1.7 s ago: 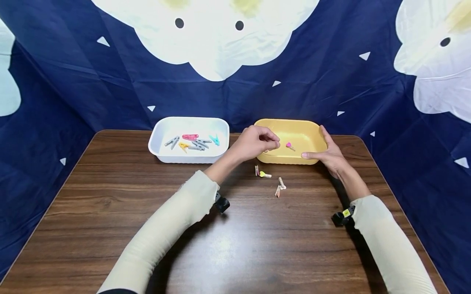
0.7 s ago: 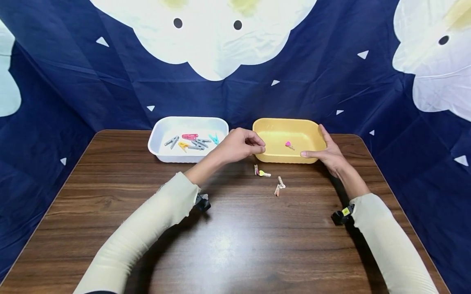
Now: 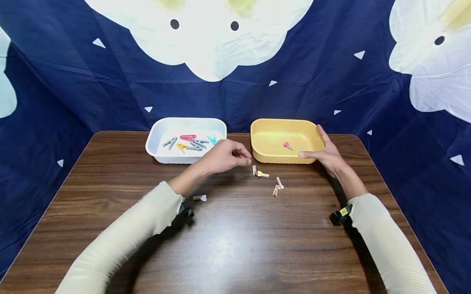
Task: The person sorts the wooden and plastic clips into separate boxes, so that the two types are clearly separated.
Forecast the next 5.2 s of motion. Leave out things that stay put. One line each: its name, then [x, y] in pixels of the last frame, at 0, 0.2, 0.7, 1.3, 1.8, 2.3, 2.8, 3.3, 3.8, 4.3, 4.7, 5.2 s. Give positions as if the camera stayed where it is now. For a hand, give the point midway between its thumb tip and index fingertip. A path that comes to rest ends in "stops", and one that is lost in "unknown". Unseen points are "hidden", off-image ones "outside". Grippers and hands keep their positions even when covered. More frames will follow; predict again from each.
left hand: [245, 162] [239, 165] [229, 171] [220, 179] [211, 184] [203, 188] [195, 192] [190, 198] [189, 201] [189, 201] [189, 199] [192, 193]

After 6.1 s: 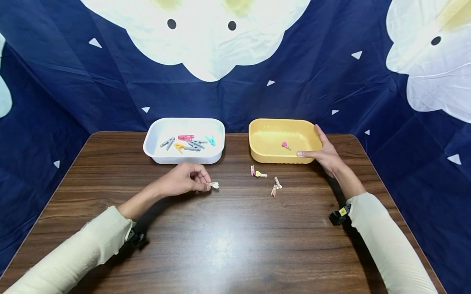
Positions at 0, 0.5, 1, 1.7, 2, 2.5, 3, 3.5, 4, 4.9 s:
wooden clip with white heart: [213, 185] [219, 182] [224, 178] [235, 175] [239, 171] [243, 166] [247, 163] [252, 159] [257, 153] [264, 146]
left hand: [202, 188] [208, 185] [214, 181] [224, 176] [229, 173] [232, 168] [236, 164] [242, 160] [247, 155] [254, 148]

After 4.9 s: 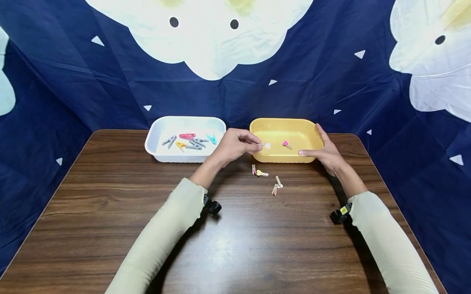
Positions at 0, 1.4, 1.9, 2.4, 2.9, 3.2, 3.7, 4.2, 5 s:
wooden clip with white heart: [265, 145] [283, 131] [288, 132] [290, 127] [282, 144] stops
left hand: [255, 147] [273, 132] [278, 132] [280, 127] [280, 131] [283, 134] [285, 139] [289, 147] [288, 159]

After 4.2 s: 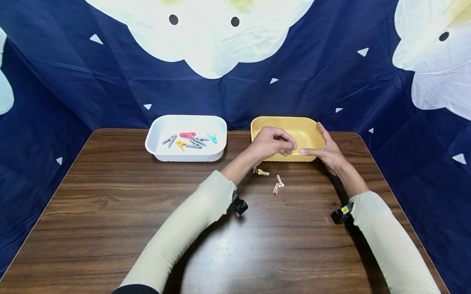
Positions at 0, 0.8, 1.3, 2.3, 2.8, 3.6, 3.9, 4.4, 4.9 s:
left hand: [290, 146] [289, 158] [283, 164] [275, 177] [273, 185] [270, 191] stops

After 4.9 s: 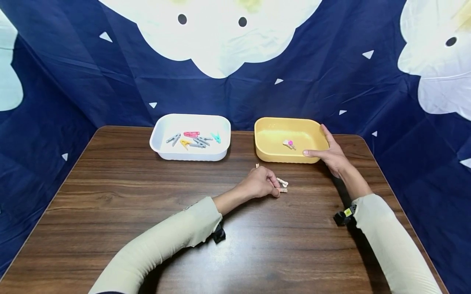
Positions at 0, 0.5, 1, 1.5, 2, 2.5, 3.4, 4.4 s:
wooden clip with orange heart: [282, 190] [283, 187] [284, 186] [288, 183] [291, 173] [291, 159] [291, 147] [292, 136]
left hand: [274, 194] [273, 190] [275, 189] [280, 185] [283, 175] [282, 161] [280, 145] [283, 138]

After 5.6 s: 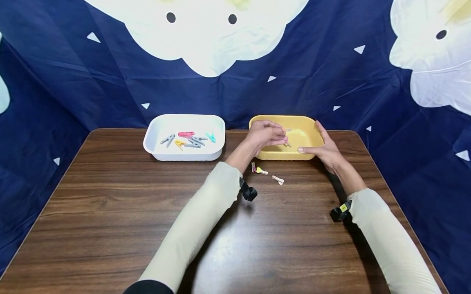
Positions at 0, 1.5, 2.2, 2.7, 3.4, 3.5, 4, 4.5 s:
wooden clip with orange heart: [287, 130] hidden hidden hidden hidden hidden hidden [284, 145]
left hand: [279, 130] [282, 129] [288, 138] [293, 144] [298, 156] [298, 158] [298, 164] [295, 170]

